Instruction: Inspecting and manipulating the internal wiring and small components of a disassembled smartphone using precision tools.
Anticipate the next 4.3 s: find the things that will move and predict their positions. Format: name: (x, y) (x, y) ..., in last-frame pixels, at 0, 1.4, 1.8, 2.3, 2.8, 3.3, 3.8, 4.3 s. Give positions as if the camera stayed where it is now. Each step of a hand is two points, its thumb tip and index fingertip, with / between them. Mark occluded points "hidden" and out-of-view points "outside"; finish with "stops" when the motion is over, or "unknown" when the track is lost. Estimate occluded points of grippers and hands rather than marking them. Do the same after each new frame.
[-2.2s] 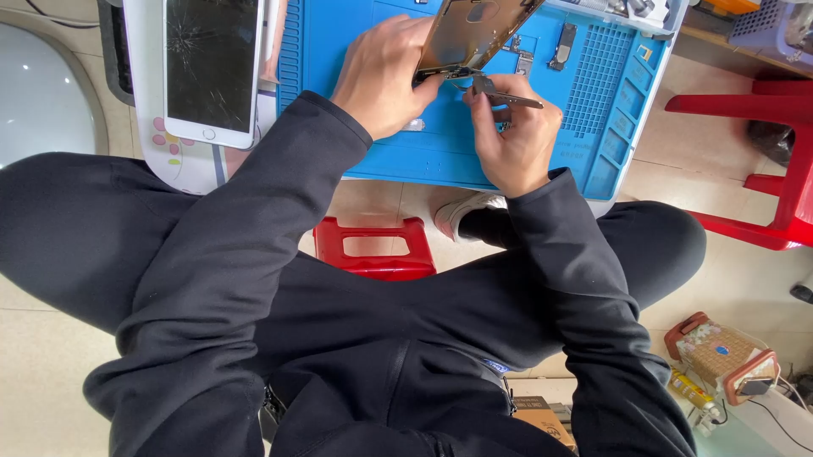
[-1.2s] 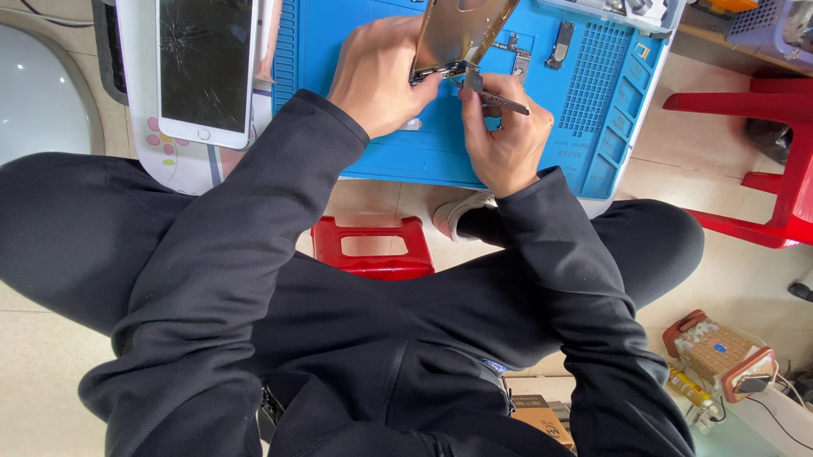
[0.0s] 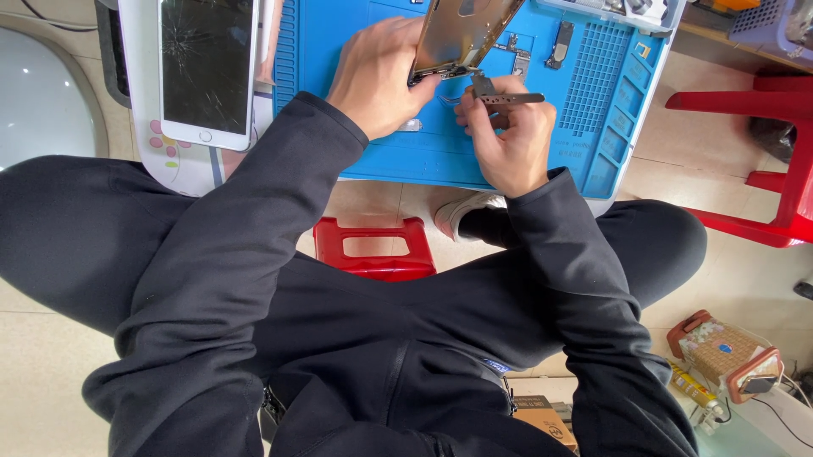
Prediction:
right hand: (470, 101)/(467, 96) (465, 108)/(464, 99) (462, 109)/(463, 96) (461, 108)/(462, 95) (481, 96)/(479, 81) (476, 94)/(473, 82) stops

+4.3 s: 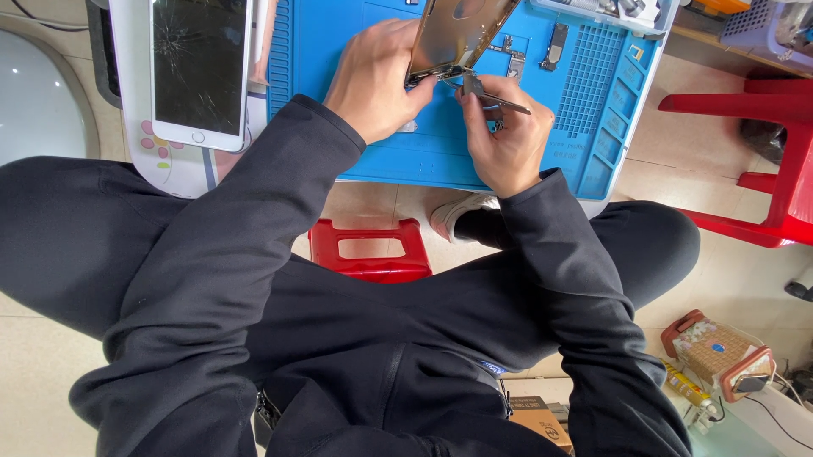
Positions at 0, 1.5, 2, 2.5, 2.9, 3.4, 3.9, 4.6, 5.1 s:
metal tweezers: (493, 99) (485, 103) (479, 109) (481, 108) (553, 103) (580, 116) stops
gray precision screwdriver: hidden hidden hidden hidden hidden hidden outside (624, 34) (502, 78)
right hand: (467, 95)/(470, 82) (465, 96)/(469, 90) (465, 102)/(464, 94) (464, 101)/(466, 93) (511, 111)/(510, 97) (596, 121)/(586, 103) (660, 20)/(660, 4) (619, 35)/(631, 25) (494, 80)/(492, 79)

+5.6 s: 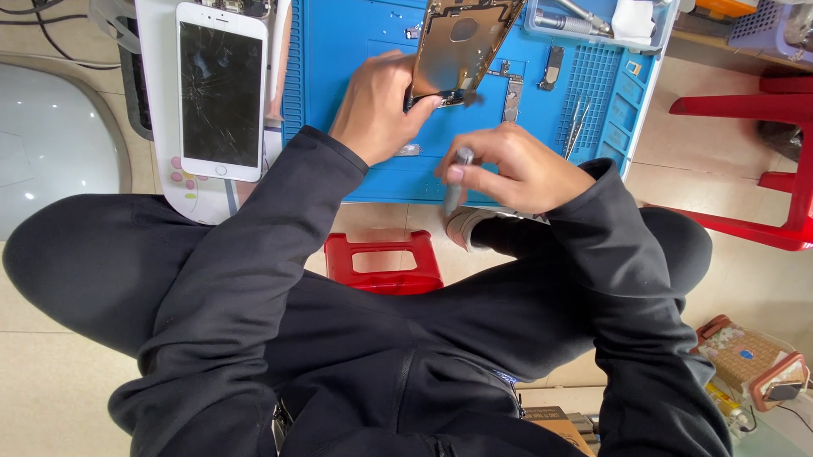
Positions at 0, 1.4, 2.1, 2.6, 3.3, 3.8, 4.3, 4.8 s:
gray precision screwdriver: (456, 179) (472, 85) (468, 69) (464, 67) (454, 81) (454, 75) (621, 67) (519, 92)
left hand: (432, 98)/(417, 96) (430, 97)/(423, 92) (426, 98)/(415, 99) (427, 100)/(420, 95) (425, 101)/(416, 98) (425, 100)/(420, 95) (430, 95)/(413, 98) (452, 117)/(447, 110)
right hand: (452, 174)/(446, 182) (472, 75)/(476, 77) (461, 72)/(484, 42) (457, 72)/(468, 62) (440, 84)/(452, 73) (457, 72)/(458, 68) (674, 29)/outside (482, 86)/(490, 101)

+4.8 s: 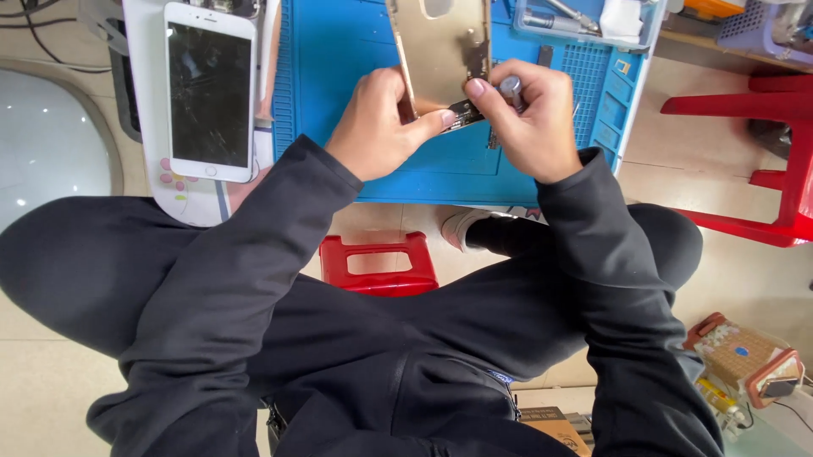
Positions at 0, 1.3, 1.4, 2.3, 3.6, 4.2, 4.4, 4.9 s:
gold phone housing: (443, 48) (412, 36) (420, 37) (454, 54) stops
metal tweezers: (561, 130) (561, 130) (561, 130) (561, 130) (573, 131) (529, 144) (511, 149) (461, 189)
gray precision screwdriver: (511, 91) (591, 40) (619, 40) outside (597, 10) hidden hidden hidden
left hand: (445, 117)/(439, 110) (440, 107)/(431, 108) (431, 101)/(422, 100) (419, 99)/(418, 88) (416, 99)/(412, 97) (416, 102)/(420, 89) stops
right hand: (474, 86)/(482, 101) (563, 32)/(550, 19) (621, 3)/(595, 7) outside (569, 137)/(562, 126) (496, 152)/(502, 142) (483, 152)/(489, 141) (440, 198)/(440, 192)

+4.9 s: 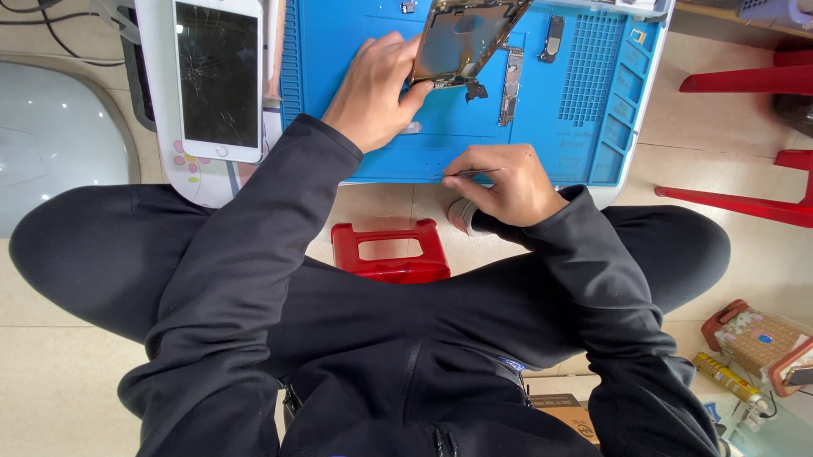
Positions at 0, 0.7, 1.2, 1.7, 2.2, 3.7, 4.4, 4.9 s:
gold phone housing: (464, 37) (467, 39) (470, 46) (473, 47) (474, 63) (476, 50) stops
metal tweezers: (473, 171) (469, 169) (481, 118) (619, 95) (571, 75) (564, 70) stops
left hand: (425, 81)/(429, 70) (425, 80)/(429, 71) (420, 82)/(421, 83) (421, 84)/(430, 77) (422, 86)/(433, 77) (390, 123)/(386, 119) (391, 123)/(385, 121) (417, 141)/(413, 102)
right hand: (450, 184)/(451, 178) (448, 178)/(450, 174) (460, 122)/(460, 114) (599, 74)/(588, 64) (512, 56)/(549, 42) (517, 34)/(541, 20) stops

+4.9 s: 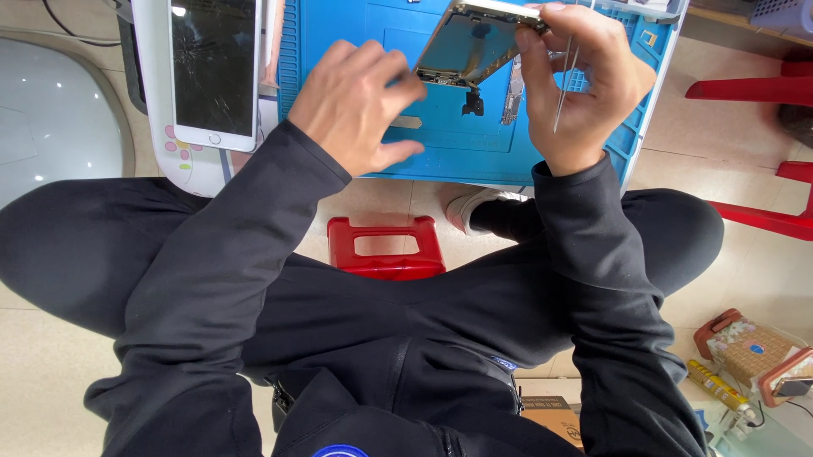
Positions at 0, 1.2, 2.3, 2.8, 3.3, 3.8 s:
gold phone housing: (478, 43) (478, 41) (453, 17) (468, 27) (472, 32) (473, 33)
metal tweezers: (565, 71) (566, 74) (527, 127) (503, 122) (480, 122) (478, 117)
left hand: (413, 136)/(410, 94) (432, 145)/(416, 95) (416, 56)/(409, 51) (419, 64)/(406, 55) (415, 60)/(412, 44) (416, 61)/(410, 45)
right hand: (519, 27)/(547, 11) (519, 27)/(548, 10) (504, 122)/(491, 105) (484, 119)/(490, 111) (454, 120)/(455, 111) (452, 117)/(454, 108)

